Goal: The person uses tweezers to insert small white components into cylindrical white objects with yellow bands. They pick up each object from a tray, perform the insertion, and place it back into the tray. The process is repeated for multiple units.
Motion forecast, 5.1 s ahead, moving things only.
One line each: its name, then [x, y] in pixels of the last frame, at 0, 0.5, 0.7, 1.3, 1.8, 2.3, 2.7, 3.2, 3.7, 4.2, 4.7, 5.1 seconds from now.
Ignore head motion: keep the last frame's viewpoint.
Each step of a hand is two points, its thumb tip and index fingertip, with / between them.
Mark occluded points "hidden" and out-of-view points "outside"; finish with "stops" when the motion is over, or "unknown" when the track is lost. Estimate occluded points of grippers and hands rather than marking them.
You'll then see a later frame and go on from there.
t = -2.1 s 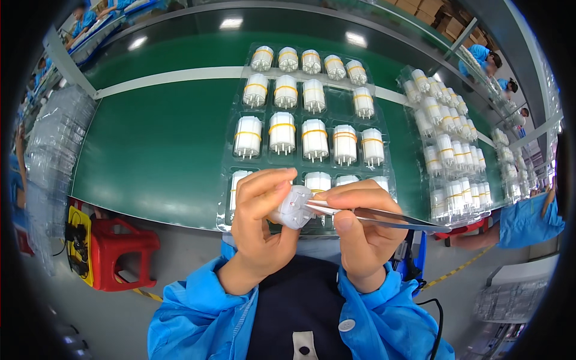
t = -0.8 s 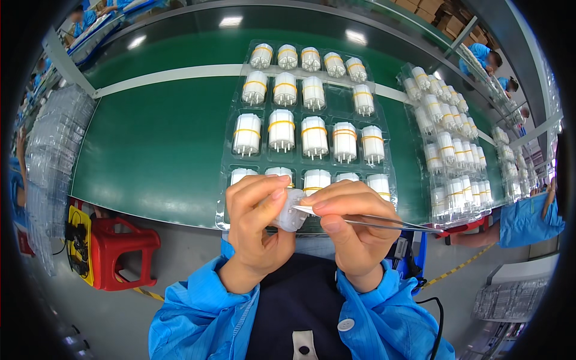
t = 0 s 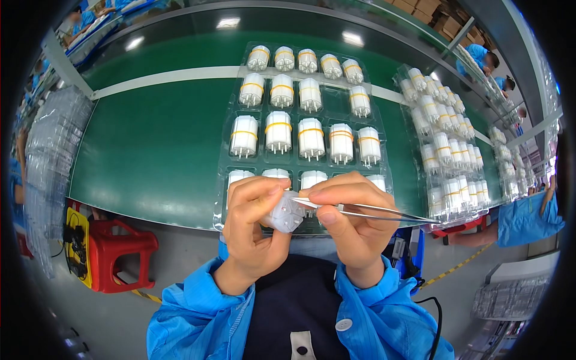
metal tweezers with white tips: [364, 211] [365, 208] [365, 207] [384, 199] [372, 200] [372, 191] [368, 193] [368, 210] [369, 209] [362, 207] stops
white cylinder with yellow band: [284, 211] [284, 211] [284, 211] [280, 207] [280, 209] [284, 210] [282, 209] [277, 211] [277, 211] [272, 205] stops
left hand: [292, 207]/[279, 193] [292, 207]/[281, 191] [291, 207]/[280, 190] [294, 214]/[280, 183] [291, 214]/[279, 184] [281, 211]/[285, 187] [281, 209]/[282, 186] [286, 207]/[267, 189] [284, 204]/[267, 187] [281, 202]/[265, 180] [276, 199]/[262, 180] [274, 198]/[262, 181]
right hand: [313, 209]/[314, 193] [316, 209]/[316, 194] [316, 207]/[316, 193] [328, 203]/[327, 188] [323, 205]/[319, 192] [324, 198]/[320, 187] [312, 198]/[311, 188] [324, 210]/[320, 195] [321, 208]/[318, 196] [313, 209]/[310, 194] stops

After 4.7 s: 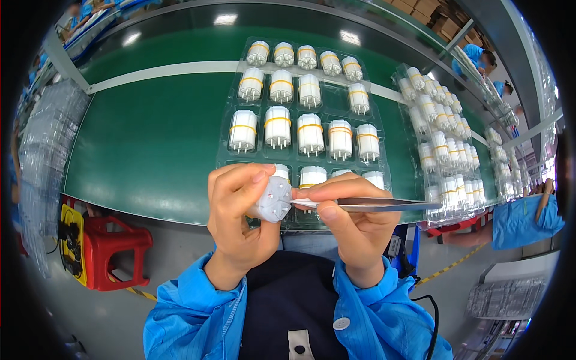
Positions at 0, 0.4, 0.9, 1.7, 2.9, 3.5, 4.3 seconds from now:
metal tweezers with white tips: [364, 204] [365, 204] [364, 198] [363, 199] [374, 223] [364, 218] [370, 222]
left hand: [276, 194]/[263, 174] [274, 193]/[264, 175] [276, 193]/[264, 174] [274, 193]/[264, 173] [290, 211]/[281, 168] [297, 219]/[290, 173] [299, 216]/[294, 171]
right hand: [314, 207]/[312, 191] [314, 204]/[311, 191] [314, 200]/[310, 190] [313, 200]/[309, 189] [320, 230]/[324, 204] [306, 227]/[307, 210] [312, 223]/[307, 212]

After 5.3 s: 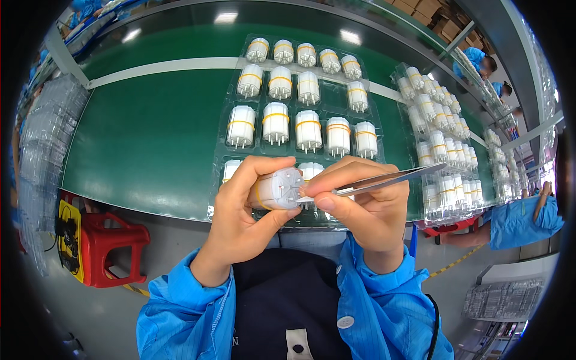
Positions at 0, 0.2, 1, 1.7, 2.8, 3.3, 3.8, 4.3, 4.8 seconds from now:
metal tweezers with white tips: [371, 184] [368, 183] [371, 203] [371, 201] [371, 203] [371, 231] [447, 174] [472, 289] [434, 190]
white cylinder with yellow band: [277, 189] [276, 189] [286, 212] [287, 216] [287, 219] [282, 217] [292, 214] [330, 176] [337, 76]
left hand: [298, 212]/[289, 162] [295, 208]/[290, 162] [303, 241]/[307, 188] [303, 244]/[309, 196] [303, 246]/[309, 199] [302, 242]/[309, 195] [311, 249]/[308, 181] [352, 182]/[331, 141] [343, 82]/[326, 65]
right hand: [316, 198]/[311, 190] [314, 198]/[308, 190] [317, 223]/[310, 201] [317, 221]/[309, 201] [318, 219]/[313, 207] [305, 227]/[303, 214] [436, 166]/[431, 142] [471, 298]/[488, 269] [420, 176]/[426, 165]

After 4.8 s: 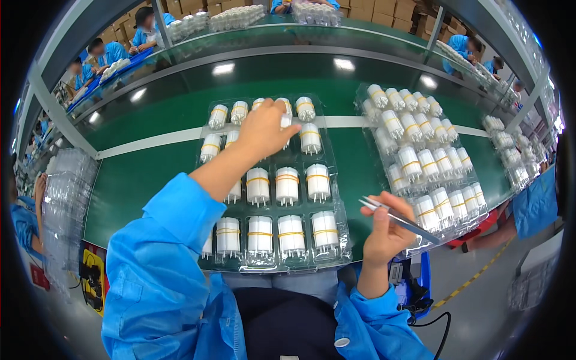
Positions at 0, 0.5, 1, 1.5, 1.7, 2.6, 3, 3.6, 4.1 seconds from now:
metal tweezers with white tips: [399, 219] [388, 217] [401, 224] [287, 259] [285, 256] [280, 251] [283, 251] [282, 254] [279, 249]
white cylinder with yellow band: [283, 126] [284, 135] [286, 144] stops
white cylinder with yellow band: [311, 139] [317, 140] [238, 199] [235, 247] [233, 248] [228, 247] [231, 248] [234, 251] [235, 257]
left hand: [296, 128]/[279, 115] [319, 146]/[316, 124] [261, 230]/[255, 174] [257, 259]/[240, 221] [255, 258]/[241, 222] [247, 255]/[236, 220] [248, 257]/[239, 222] [248, 263]/[241, 225] [248, 270]/[246, 231]
right hand: [377, 208]/[385, 194] [363, 204]/[368, 194] [391, 222]/[382, 202] [251, 265]/[248, 246] [251, 259]/[249, 245] [245, 254]/[242, 241] [248, 255]/[245, 244] [243, 262]/[239, 249] [247, 254]/[240, 244]

